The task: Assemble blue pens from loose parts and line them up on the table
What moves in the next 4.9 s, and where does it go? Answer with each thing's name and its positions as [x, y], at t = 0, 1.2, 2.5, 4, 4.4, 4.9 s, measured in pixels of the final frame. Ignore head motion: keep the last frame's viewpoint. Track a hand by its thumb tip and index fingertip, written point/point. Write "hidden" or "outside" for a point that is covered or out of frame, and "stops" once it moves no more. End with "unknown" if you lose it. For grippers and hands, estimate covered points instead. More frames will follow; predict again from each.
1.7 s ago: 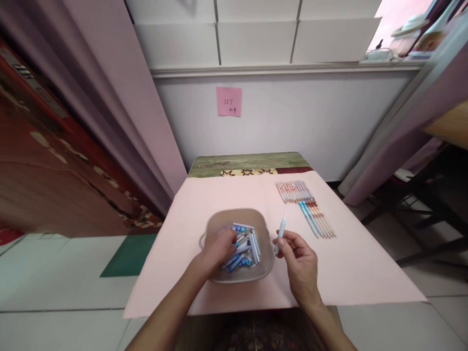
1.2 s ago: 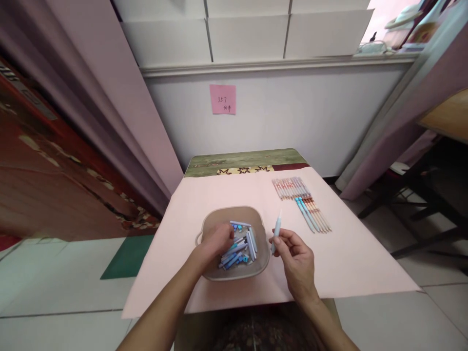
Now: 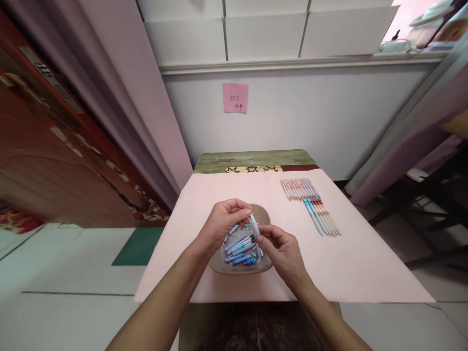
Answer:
light blue pen (barrel with refill): [256, 231] [272, 229] hidden hidden hidden hidden
light blue upper pen barrel: hidden hidden [208, 223] [215, 226] [225, 230] [234, 233]
right hand: [258, 237]/[255, 232] [273, 237]/[269, 233] [253, 242]/[251, 242] [245, 222]/[243, 224] [261, 229]/[262, 227] [259, 244]/[258, 241]

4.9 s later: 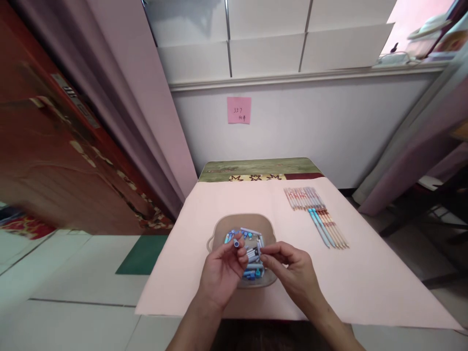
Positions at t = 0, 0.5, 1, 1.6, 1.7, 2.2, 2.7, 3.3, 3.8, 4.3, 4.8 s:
light blue upper pen barrel: [237, 244] [239, 242] [235, 244] [237, 244] [218, 235] [205, 237] [204, 239] [224, 242] [227, 243] [230, 242] [239, 249]
left hand: [236, 243]/[238, 235] [241, 244]/[239, 239] [241, 248]/[237, 242] [237, 246]/[235, 237] [221, 238]/[218, 228] [204, 238]/[205, 228] [204, 240]/[206, 230] [226, 244]/[225, 241] [228, 244]/[226, 241] [232, 245]/[231, 241] [242, 250]/[241, 247]
right hand: [262, 257]/[261, 253] [262, 259]/[264, 259] [265, 248]/[265, 246] [271, 249]/[269, 246] [279, 243]/[277, 241] [247, 237]/[244, 239] [236, 244]/[236, 249] [246, 251]/[243, 253] [245, 251]/[247, 253] [249, 248]/[251, 253] [251, 250]/[254, 256]

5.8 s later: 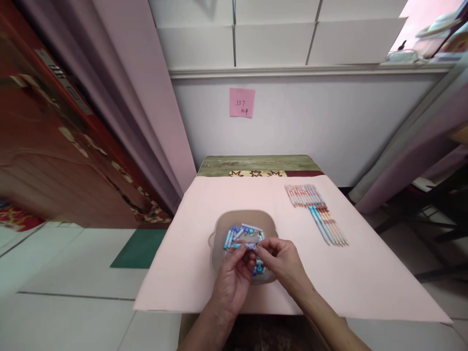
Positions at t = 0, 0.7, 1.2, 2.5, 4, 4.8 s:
light blue pen (barrel with refill): hidden hidden hidden [259, 239] [252, 245] [246, 245]
light blue upper pen barrel: [244, 247] [245, 247] [233, 238] [228, 239] hidden hidden
left hand: [246, 245]/[245, 243] [244, 245]/[244, 243] [230, 240]/[233, 239] [226, 238]/[229, 238] [243, 239]/[244, 237] [243, 239]/[245, 240]
right hand: [253, 247]/[254, 253] [262, 249]/[259, 251] [263, 237]/[256, 234] [264, 246]/[261, 242] [260, 253]/[263, 244] [262, 252]/[261, 257]

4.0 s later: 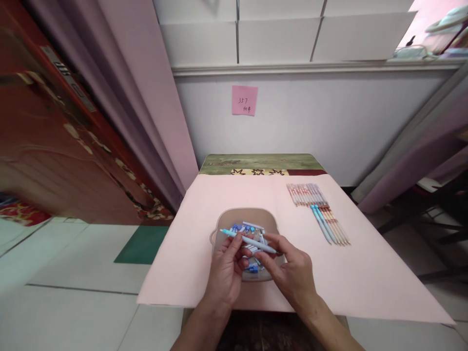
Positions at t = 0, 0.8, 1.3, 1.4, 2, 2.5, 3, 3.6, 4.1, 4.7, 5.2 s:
light blue pen (barrel with refill): [253, 242] [248, 242] [247, 242] [249, 242] [261, 230] [289, 228] [292, 237] [274, 238] [279, 239] [256, 239] [255, 242]
left hand: [244, 236]/[245, 234] [245, 236]/[247, 237] [247, 234]/[248, 239] [248, 234]/[248, 238] [237, 219]/[237, 217] [233, 232]/[238, 235] [237, 233]/[242, 236] [251, 229]/[257, 232] [255, 224]/[257, 224] [241, 216]/[241, 215] [242, 219]/[242, 219]
right hand: [262, 250]/[264, 241] [264, 249]/[263, 254] [257, 254]/[256, 253] [256, 255]/[256, 248] [269, 245]/[268, 244] [292, 237]/[287, 232] [291, 240]/[283, 244] [277, 242]/[270, 246] [279, 244]/[273, 248] [266, 258]/[263, 261] [263, 258]/[261, 260]

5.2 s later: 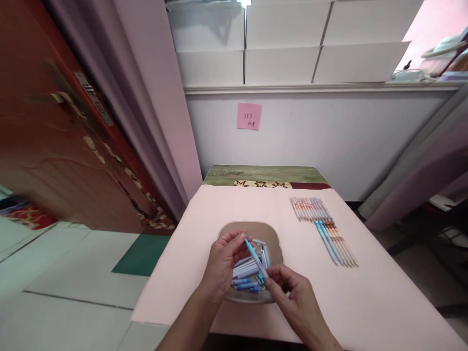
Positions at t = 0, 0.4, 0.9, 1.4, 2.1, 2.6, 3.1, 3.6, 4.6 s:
light blue pen (barrel with refill): [257, 259] [259, 261] [265, 256] [318, 235] [319, 231] [322, 241] stops
left hand: [244, 234]/[244, 233] [249, 235]/[247, 235] [249, 228]/[248, 225] [198, 251]/[190, 246] [202, 257]/[196, 248] [200, 261]/[196, 253] [198, 262]/[194, 253] [197, 262]/[194, 254] [229, 244]/[228, 234]
right hand: [265, 278]/[262, 279] [264, 281]/[265, 277] [276, 278]/[275, 278] [326, 251]/[326, 252] [327, 243]/[328, 245] [293, 257]/[292, 259] [256, 250]/[253, 252] [245, 252]/[243, 251] [248, 230]/[245, 245]

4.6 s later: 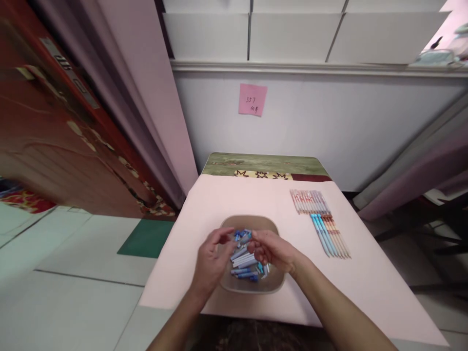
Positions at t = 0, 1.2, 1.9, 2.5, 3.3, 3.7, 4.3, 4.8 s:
second light blue upper pen barrel: [244, 240] [228, 233] [237, 216] [228, 219] [235, 222] [224, 221] stops
translucent plastic tub of pen parts: [251, 254] [250, 252] [254, 235] stops
left hand: [232, 242]/[231, 232] [232, 238]/[230, 234] [244, 216]/[241, 215] [231, 218]/[231, 219] [240, 224]/[237, 222] [228, 224]/[228, 221] stops
right hand: [251, 229]/[247, 242] [281, 238]/[281, 235] [266, 239]/[264, 242] [265, 227]/[263, 228] [266, 217]/[266, 226] [275, 217]/[272, 218] [256, 228]/[257, 222] [250, 227]/[246, 230]

